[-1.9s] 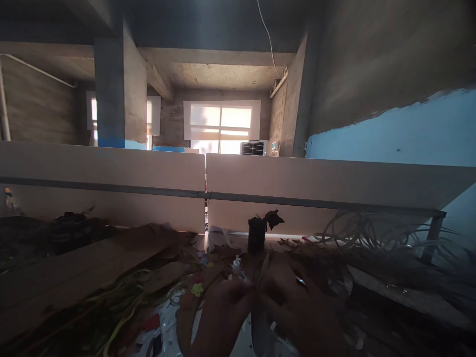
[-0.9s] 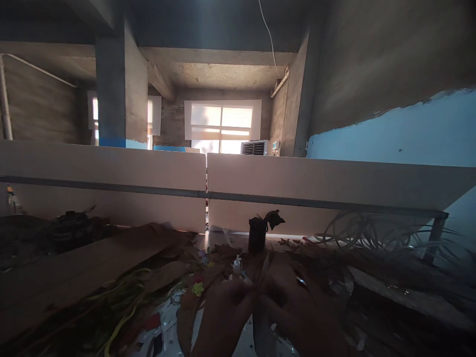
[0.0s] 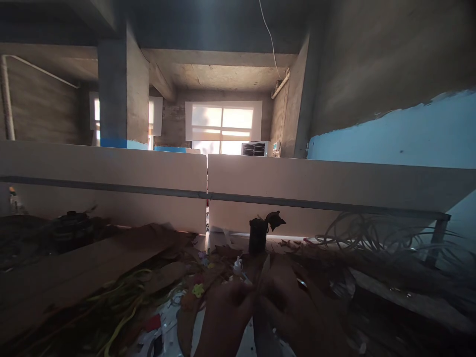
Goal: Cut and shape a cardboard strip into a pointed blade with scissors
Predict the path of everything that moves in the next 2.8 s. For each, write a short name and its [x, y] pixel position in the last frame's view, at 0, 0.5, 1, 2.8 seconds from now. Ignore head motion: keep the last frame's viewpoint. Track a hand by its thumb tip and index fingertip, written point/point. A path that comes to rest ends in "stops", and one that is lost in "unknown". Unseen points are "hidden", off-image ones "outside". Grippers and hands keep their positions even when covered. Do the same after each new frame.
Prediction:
left hand: [253, 296]/[263, 302] [258, 297]/[265, 296] [253, 295]/[262, 297] [246, 282]/[250, 292]
right hand: [267, 296]/[267, 298] [268, 291]/[267, 275] [266, 294]/[272, 298] [275, 275]/[270, 286]

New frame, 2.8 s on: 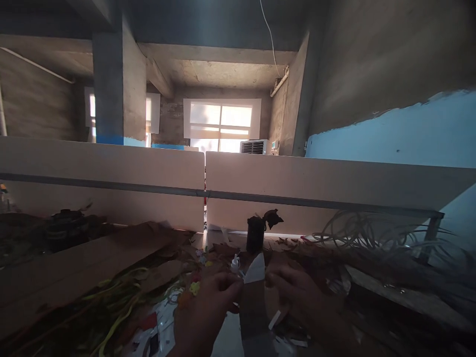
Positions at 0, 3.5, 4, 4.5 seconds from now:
curved pointed cardboard strip: [253, 305] outside outside [228, 356]
left hand: [243, 281]/[247, 291] outside outside [249, 320]/[254, 311]

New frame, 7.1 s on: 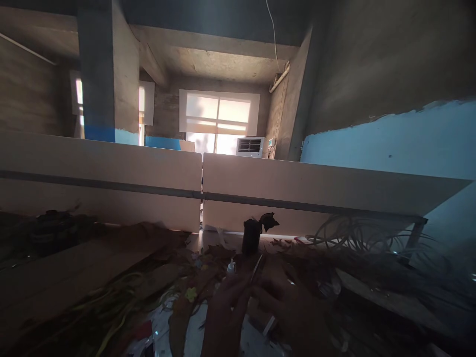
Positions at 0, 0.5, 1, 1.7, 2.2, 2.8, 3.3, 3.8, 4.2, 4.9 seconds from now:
left hand: [252, 289]/[258, 277] [251, 293]/[258, 276] [252, 291]/[259, 278] [253, 293]/[262, 295] [248, 294]/[258, 306] [249, 297]/[259, 308] [248, 297]/[257, 309] [246, 297]/[255, 314] [247, 296]/[256, 318] [247, 296]/[258, 313]
right hand: [252, 285]/[252, 290] [254, 284]/[253, 290] [254, 285]/[253, 290] [259, 289]/[261, 303] [259, 290]/[258, 302] [261, 294]/[260, 303] stops

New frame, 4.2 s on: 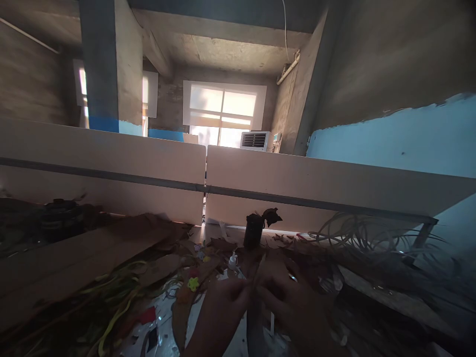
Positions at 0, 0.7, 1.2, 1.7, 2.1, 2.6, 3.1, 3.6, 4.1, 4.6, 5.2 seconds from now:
left hand: [249, 288]/[257, 309] [249, 288]/[260, 305] [248, 289]/[259, 305] [249, 288]/[258, 312] [252, 291]/[264, 306] [251, 286]/[260, 301] [245, 278]/[254, 287] [249, 281]/[259, 290] [257, 285]/[263, 281] [253, 287]/[262, 277] [253, 287]/[263, 289]

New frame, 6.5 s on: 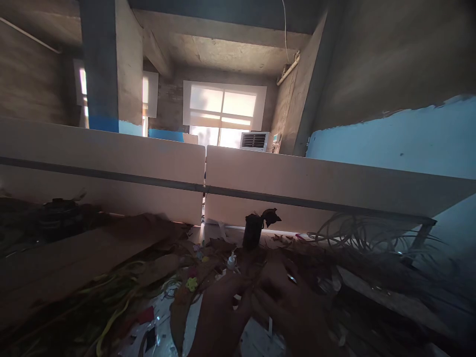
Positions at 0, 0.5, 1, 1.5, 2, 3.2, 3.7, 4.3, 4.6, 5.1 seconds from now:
left hand: [245, 292]/[259, 293] [245, 295]/[261, 293] [245, 296]/[258, 296] [245, 294]/[259, 298] [242, 295]/[259, 293] [243, 296]/[254, 300] [241, 298]/[255, 303] [242, 295]/[252, 300] [243, 297]/[259, 300] [243, 295]/[253, 300]
right hand: [261, 287]/[261, 299] [262, 288]/[263, 301] [262, 290]/[261, 301] [263, 289]/[263, 301] [264, 291]/[263, 302] [261, 291]/[260, 289] [260, 292]/[258, 284] [260, 293]/[258, 285] [262, 293]/[260, 293] [261, 294]/[259, 294]

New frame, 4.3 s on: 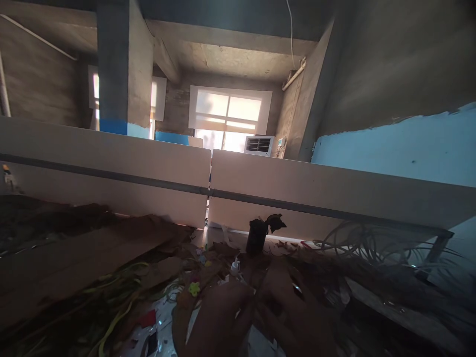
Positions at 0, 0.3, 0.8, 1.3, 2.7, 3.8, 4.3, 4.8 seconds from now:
left hand: [247, 303]/[258, 309] [248, 305]/[265, 309] [248, 303]/[259, 308] [248, 305]/[260, 311] [249, 302]/[260, 309] [257, 298]/[258, 299] [259, 295]/[258, 297] [259, 294]/[259, 299]
right hand: [266, 301]/[263, 293] [268, 302]/[265, 302] [267, 303]/[265, 302] [267, 303]/[263, 295] [268, 300]/[264, 304] [271, 295]/[268, 300] [264, 295]/[263, 297] [267, 296]/[268, 302]

